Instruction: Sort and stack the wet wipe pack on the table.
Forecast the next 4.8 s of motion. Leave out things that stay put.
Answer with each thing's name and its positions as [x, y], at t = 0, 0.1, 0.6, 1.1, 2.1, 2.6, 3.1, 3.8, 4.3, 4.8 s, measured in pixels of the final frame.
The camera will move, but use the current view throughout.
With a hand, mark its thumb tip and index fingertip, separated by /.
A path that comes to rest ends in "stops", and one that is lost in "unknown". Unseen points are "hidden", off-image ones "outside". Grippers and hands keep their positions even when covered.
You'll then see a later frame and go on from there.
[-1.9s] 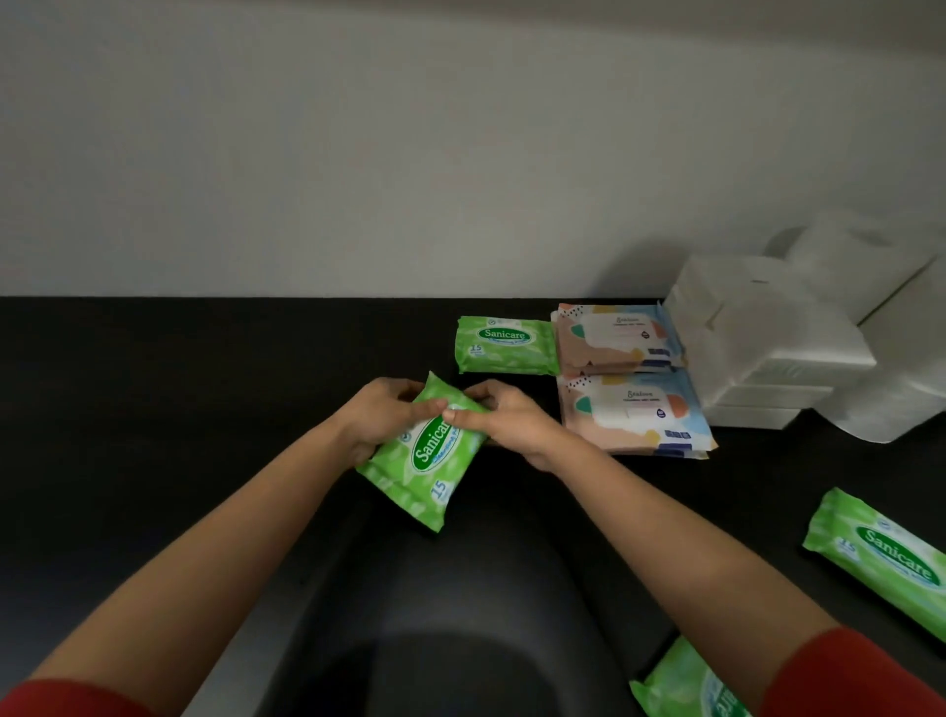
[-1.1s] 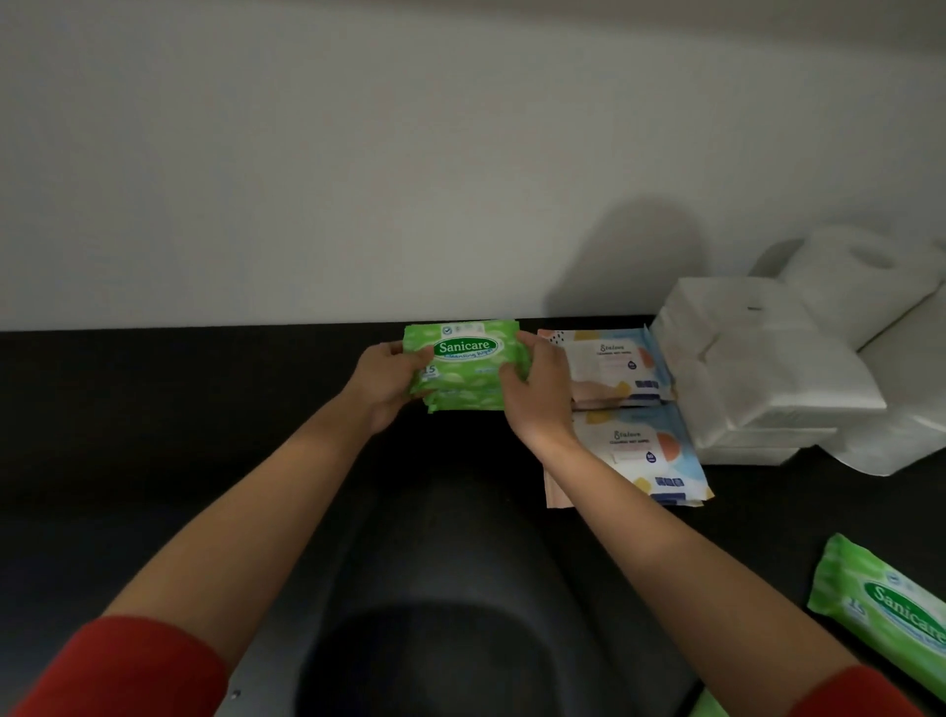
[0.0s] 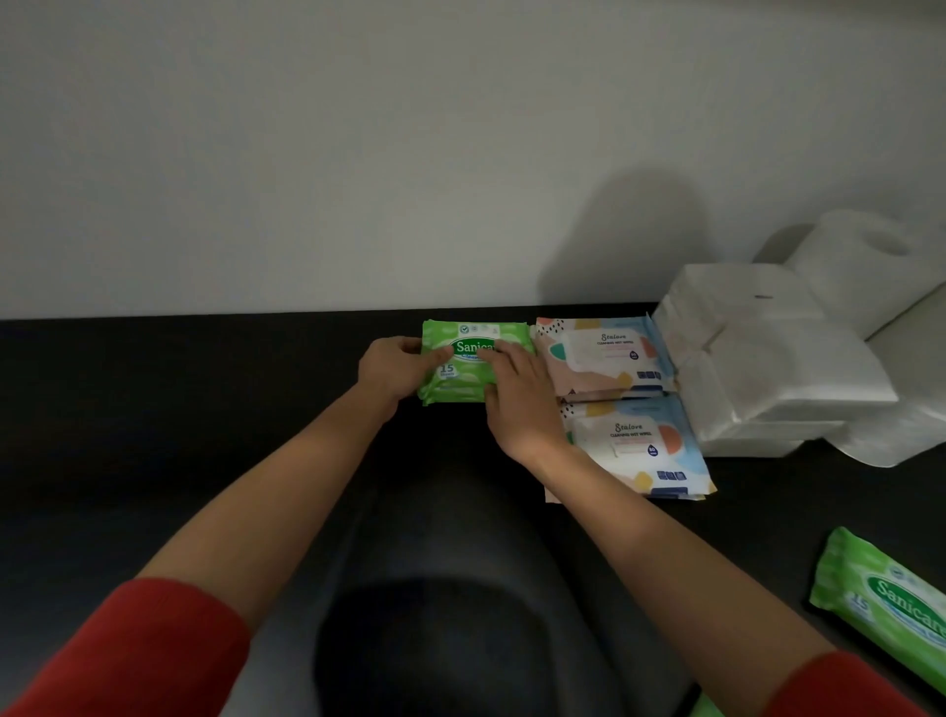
green Sanicare wet wipe pack: [707, 708] [707, 708] [707, 708] [707, 708] [658, 697] [603, 647] [460, 494] [455, 440] [474, 435] [475, 436]
left hand: [456, 351]/[431, 350] [455, 351]/[431, 352] [446, 367]/[404, 343] [549, 532]/[501, 477] outside [670, 711]/[653, 667] [437, 501]/[436, 493] [453, 450]/[447, 438] [465, 436]/[436, 428] [463, 439]/[422, 421]
right hand: [492, 381]/[481, 340] [490, 383]/[480, 340] [492, 404]/[500, 353] [578, 516]/[600, 460] outside/[743, 712] [648, 659]/[653, 639] [509, 537]/[520, 501] [477, 478]/[472, 429] [490, 468]/[484, 424] [492, 472]/[486, 426]

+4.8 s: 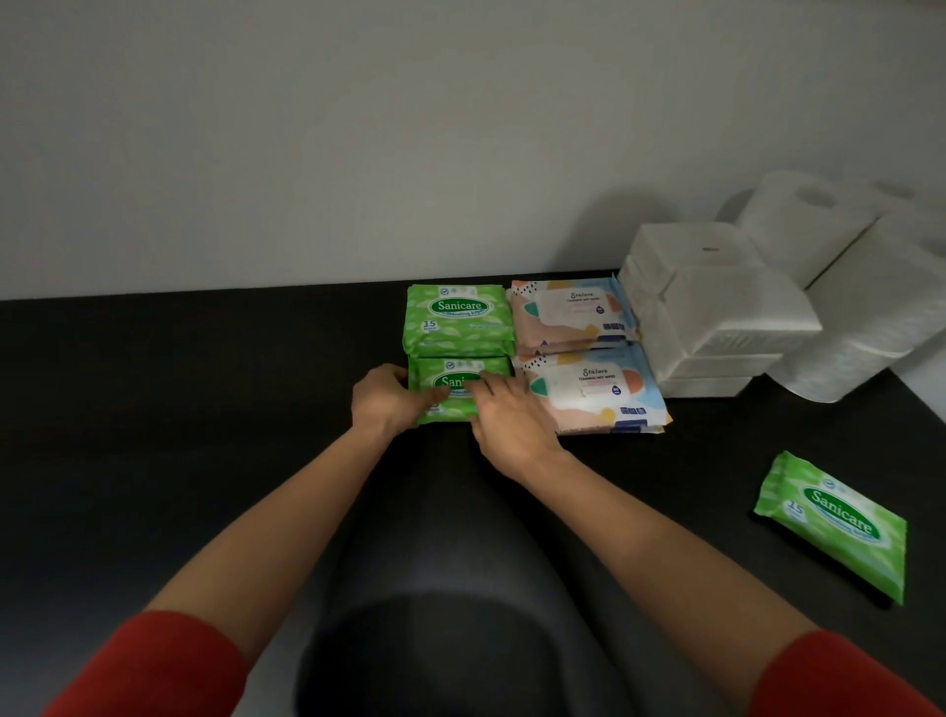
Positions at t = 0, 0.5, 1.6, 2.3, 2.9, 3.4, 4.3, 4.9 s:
green Sanicare wet wipe pack: [835, 520] [835, 520] [829, 518] [674, 454] [469, 384] [463, 382] stops
left hand: [447, 387]/[409, 376] [504, 409]/[470, 381] [775, 485]/[737, 437] [649, 429]/[625, 409] [439, 374]/[407, 367] [439, 371]/[419, 361] [430, 362]/[410, 363] [427, 370]/[408, 359]
right hand: [474, 414]/[467, 375] [510, 410]/[521, 372] [804, 549]/[812, 463] [657, 458]/[662, 389] [515, 373]/[528, 349] [494, 372]/[508, 353] [469, 414]/[466, 370] [465, 408]/[463, 364]

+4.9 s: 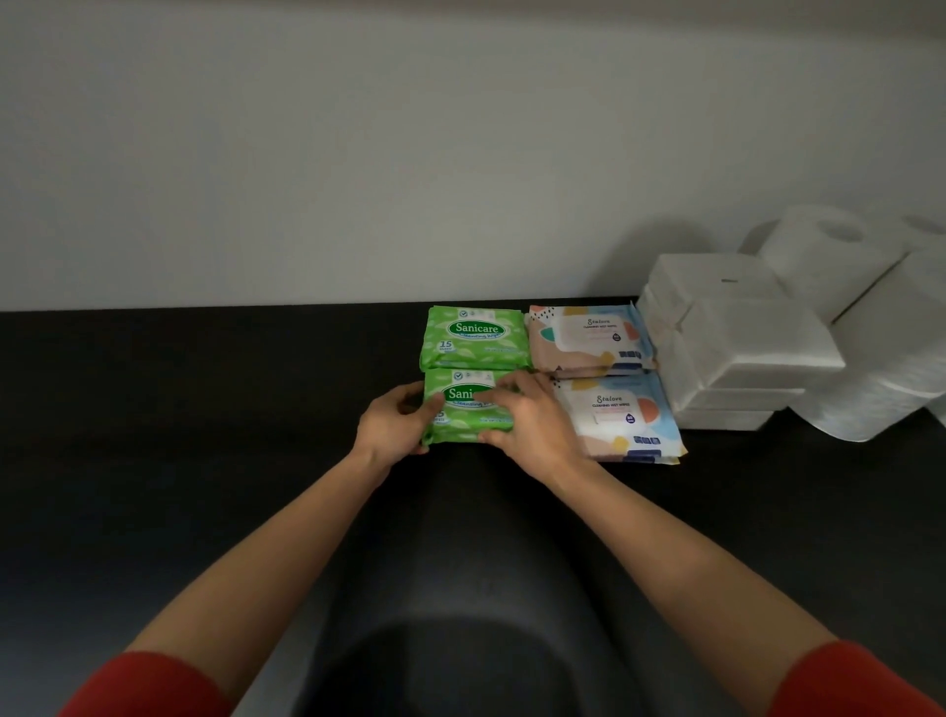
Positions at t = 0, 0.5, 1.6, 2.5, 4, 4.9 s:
left hand: [442, 390]/[425, 379] [426, 324]/[410, 329] [442, 334]/[436, 333] [443, 341]/[441, 332] [440, 354]/[404, 344] [441, 389]/[434, 375]
right hand: [478, 430]/[477, 386] [506, 346]/[513, 327] [500, 347]/[502, 324] [497, 349]/[497, 324] [480, 371]/[490, 342] [484, 438]/[474, 389]

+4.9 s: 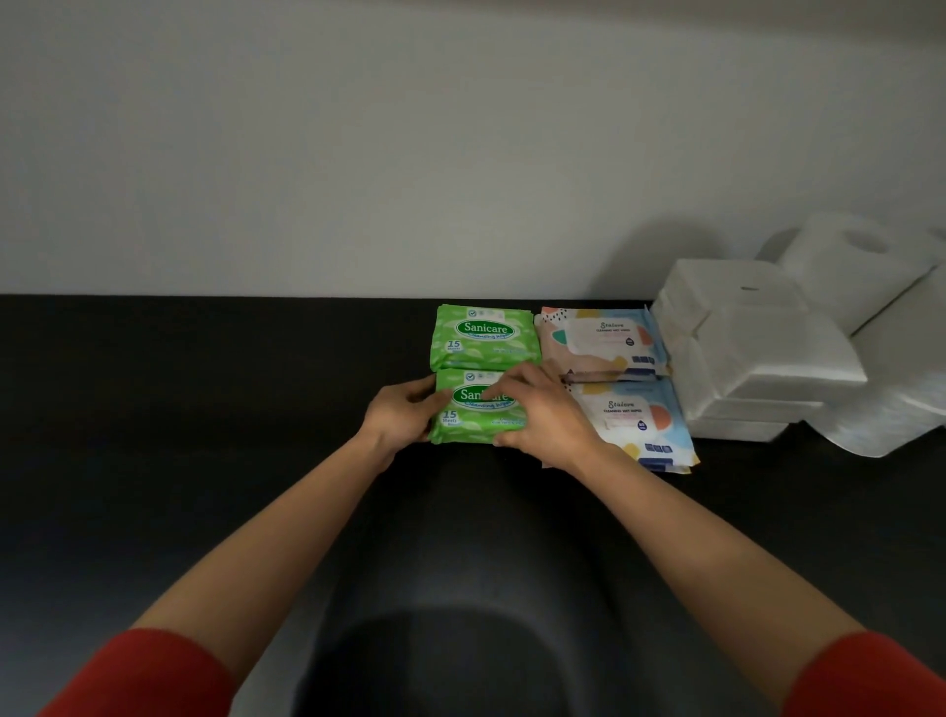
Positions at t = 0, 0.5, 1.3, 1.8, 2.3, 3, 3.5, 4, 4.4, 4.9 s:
left hand: [450, 389]/[443, 374] [446, 389]/[437, 374] [442, 340]/[446, 350] [447, 339]/[424, 324] [573, 421]/[552, 385] [565, 458]/[598, 422] [576, 454]/[599, 430] [611, 452]/[602, 421] [571, 362]/[588, 334] [565, 354]/[580, 348]
right hand: [493, 440]/[484, 390] [491, 437]/[482, 389] [528, 359]/[522, 339] [539, 367]/[537, 345] [647, 433]/[645, 413] [686, 448]/[681, 451] [681, 447]/[685, 440] [646, 445]/[643, 425] [625, 388]/[624, 358] [620, 371]/[616, 332]

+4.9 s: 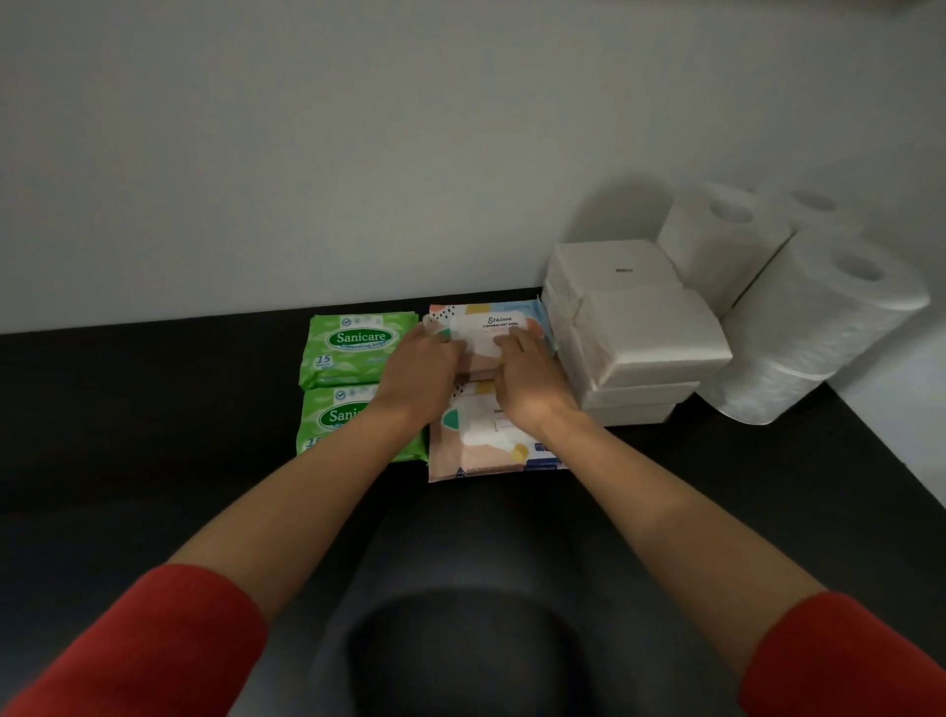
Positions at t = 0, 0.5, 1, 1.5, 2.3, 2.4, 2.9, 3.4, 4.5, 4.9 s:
left hand: [444, 356]/[464, 347] [464, 358]/[461, 351] [474, 357]/[461, 344] [510, 337]/[487, 315] [604, 314]/[586, 346] [606, 317]/[582, 352] [610, 310]/[580, 360] [625, 317]/[597, 359] [612, 317]/[595, 339] [614, 318]/[601, 339]
right hand: [506, 367]/[500, 326] [505, 366]/[498, 328] [497, 362]/[496, 325] [576, 307]/[586, 272] [715, 332]/[681, 342] [709, 327]/[677, 341] [705, 323]/[676, 341] [719, 323]/[697, 341] [714, 315]/[676, 338] [717, 316]/[675, 336]

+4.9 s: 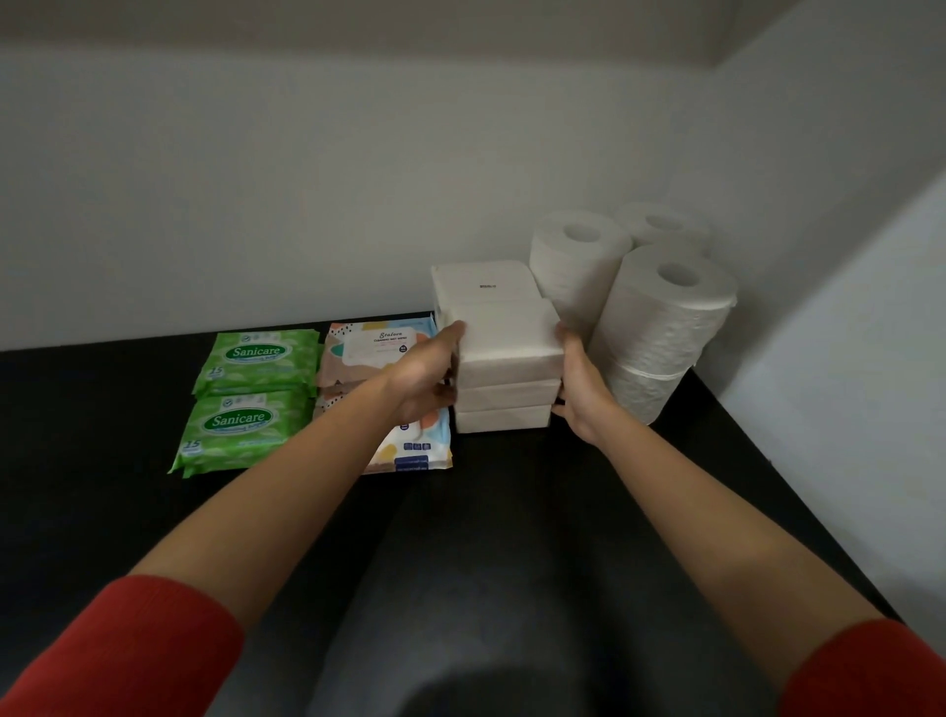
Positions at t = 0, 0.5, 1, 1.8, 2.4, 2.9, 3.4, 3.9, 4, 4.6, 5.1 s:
left hand: [463, 325]/[468, 348] [462, 323]/[464, 345] [463, 322]/[467, 355] [423, 301]/[433, 324] [444, 292]/[457, 318] [445, 295]/[456, 320] [445, 294]/[456, 320] [445, 292]/[460, 321] [446, 292]/[460, 321] [437, 290]/[444, 322] [455, 319]/[469, 351]
right hand: [555, 321]/[540, 344] [553, 327]/[535, 343] [553, 326]/[533, 344] [567, 292]/[534, 310] [529, 306]/[512, 316] [527, 302]/[511, 309] [529, 304]/[515, 313] [530, 305]/[519, 316] [530, 306]/[517, 315] [551, 300]/[519, 315] [543, 303]/[505, 330]

